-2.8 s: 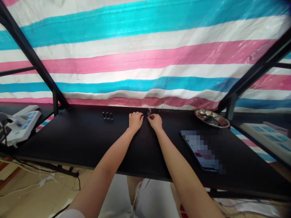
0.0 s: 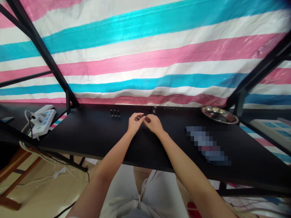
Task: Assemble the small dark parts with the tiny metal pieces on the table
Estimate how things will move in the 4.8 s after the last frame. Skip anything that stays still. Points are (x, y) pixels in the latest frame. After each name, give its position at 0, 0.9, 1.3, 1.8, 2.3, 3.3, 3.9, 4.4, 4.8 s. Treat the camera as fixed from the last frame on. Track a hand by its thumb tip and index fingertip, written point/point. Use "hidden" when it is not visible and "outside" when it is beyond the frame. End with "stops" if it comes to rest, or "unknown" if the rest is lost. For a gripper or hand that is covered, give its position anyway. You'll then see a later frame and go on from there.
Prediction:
small black bolt: (143, 115) (124, 113) stops
silver metal sleeve nut: (154, 112) (154, 112) (154, 112) (154, 112) (154, 112) (154, 112) (154, 112) (146, 112) (145, 113)
left hand: (144, 117)/(144, 114) (126, 115)/(125, 115) (124, 115)/(123, 116) (124, 116)/(123, 117) (135, 117)/(135, 119) (150, 112)/(151, 109) (141, 116)/(140, 115) (136, 114)/(135, 114) (136, 114)/(135, 115)
right hand: (144, 119)/(145, 121) (142, 121)/(141, 119) (142, 121)/(141, 120) (143, 120)/(142, 119) (151, 118)/(151, 116) unknown

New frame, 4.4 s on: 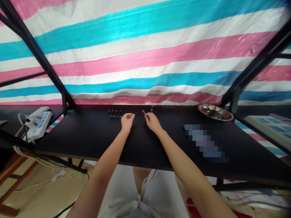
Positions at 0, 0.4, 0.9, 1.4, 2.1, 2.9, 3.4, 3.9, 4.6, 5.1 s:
small black bolt: (135, 114) (136, 114) (136, 113) (138, 114) (135, 115) (129, 112) (124, 112) stops
silver metal sleeve nut: (144, 112) (143, 113) (143, 113) (142, 114) (139, 117) (127, 115) hidden hidden hidden hidden
left hand: (134, 114)/(133, 114) (134, 115)/(133, 115) (133, 113)/(134, 113) (139, 115)/(138, 113) (143, 118)/(141, 118) (131, 114)/(130, 114) (125, 115)/(124, 114) (125, 115)/(124, 114) (125, 115)/(124, 114) (125, 116)/(125, 117)
right hand: (146, 117)/(144, 117) (149, 113)/(147, 113) (147, 113)/(147, 113) (146, 113)/(146, 113) (140, 116)/(140, 115) (140, 117)/(139, 116) (139, 118)/(138, 118) (139, 118)/(139, 118) (141, 117)/(140, 117) (150, 113)/(150, 113)

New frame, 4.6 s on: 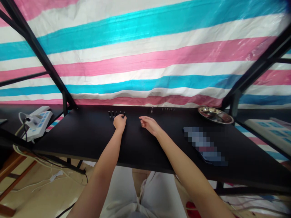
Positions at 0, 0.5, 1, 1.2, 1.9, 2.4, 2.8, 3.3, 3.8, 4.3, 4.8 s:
small black bolt: hidden hidden hidden hidden hidden (138, 119) (140, 117) (140, 117) stops
silver metal sleeve nut: (152, 109) (152, 109) hidden hidden hidden (141, 120) (143, 118) (143, 119) (142, 119) stops
left hand: (125, 116)/(124, 115) (125, 117)/(125, 118) (140, 123)/(140, 123) (141, 123)/(140, 124) (140, 122)/(141, 120) (138, 119)/(138, 119) (137, 117)/(137, 117) (139, 118)/(141, 115) (140, 122)/(144, 115) (140, 123)/(142, 113) (139, 122)/(141, 114)
right hand: (141, 118)/(140, 118) (150, 114)/(151, 114) (148, 113)/(151, 111) (147, 111)/(149, 112) (141, 122)/(142, 124) (141, 120)/(140, 120) (143, 120)/(142, 120) (143, 120)/(142, 119) (143, 120)/(143, 119) (142, 120)/(141, 116) (141, 120)/(140, 118)

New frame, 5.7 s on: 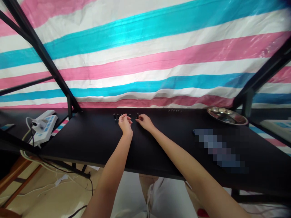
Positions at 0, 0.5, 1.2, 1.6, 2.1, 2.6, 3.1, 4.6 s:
small black bolt: (138, 115) (133, 115) hidden hidden hidden hidden hidden (147, 120)
silver metal sleeve nut: (138, 118) (134, 118) hidden hidden hidden hidden hidden (150, 122)
left hand: (126, 116)/(126, 115) (125, 117)/(125, 115) (149, 130)/(151, 124) (150, 130)/(150, 125) (150, 130)/(150, 125) (149, 130)/(151, 127) (140, 123)/(139, 116) (145, 123)/(148, 116)
right hand: (137, 120)/(138, 120) (133, 120)/(134, 120) (153, 129)/(152, 123) (152, 130)/(152, 123) (155, 130)/(155, 123) (179, 129)/(187, 122) (151, 121)/(151, 113) (152, 119)/(149, 117)

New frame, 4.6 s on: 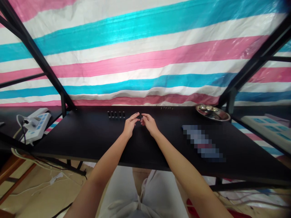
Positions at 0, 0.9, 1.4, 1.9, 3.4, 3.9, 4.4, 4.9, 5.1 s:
silver metal sleeve nut: (142, 119) (143, 118) (143, 118) (143, 119) (137, 116) (138, 115) (140, 121) hidden hidden
left hand: (137, 120)/(140, 113) (138, 120)/(139, 118) (138, 120)/(140, 117) (138, 120)/(139, 119) (138, 118)/(138, 120) (139, 118)/(138, 119) (138, 122)/(138, 122) (140, 123)/(141, 125) (141, 123)/(142, 125)
right hand: (143, 116)/(141, 115) (146, 114)/(144, 113) (146, 114)/(145, 113) (146, 114)/(144, 114) (143, 116)/(140, 116) (140, 119)/(139, 119) (139, 123)/(140, 124) (150, 109)/(150, 110) (150, 109)/(150, 109)

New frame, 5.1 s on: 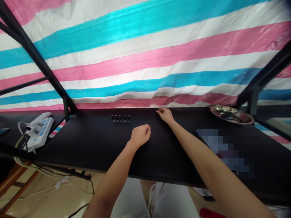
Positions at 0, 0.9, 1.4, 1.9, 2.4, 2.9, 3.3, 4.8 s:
small black bolt: (129, 117) (129, 117) (129, 117) (129, 117) (129, 117) (131, 119) (133, 121) (146, 123)
silver metal sleeve nut: (129, 121) (129, 121) (129, 121) (129, 121) (129, 121) (133, 121) (136, 121) (150, 124)
left hand: (149, 129)/(150, 131) (150, 130)/(151, 132) (150, 130)/(151, 132) (150, 130)/(151, 131) (137, 122)/(137, 120) (132, 121)/(128, 113) (134, 121)/(135, 119) (145, 119)/(143, 125)
right hand: (157, 111)/(157, 111) (156, 112)/(156, 112) (158, 113)/(156, 112) (156, 114)/(157, 111) (165, 113)/(165, 110) (162, 123)/(161, 120) (160, 123)/(160, 122) (153, 125)/(152, 124)

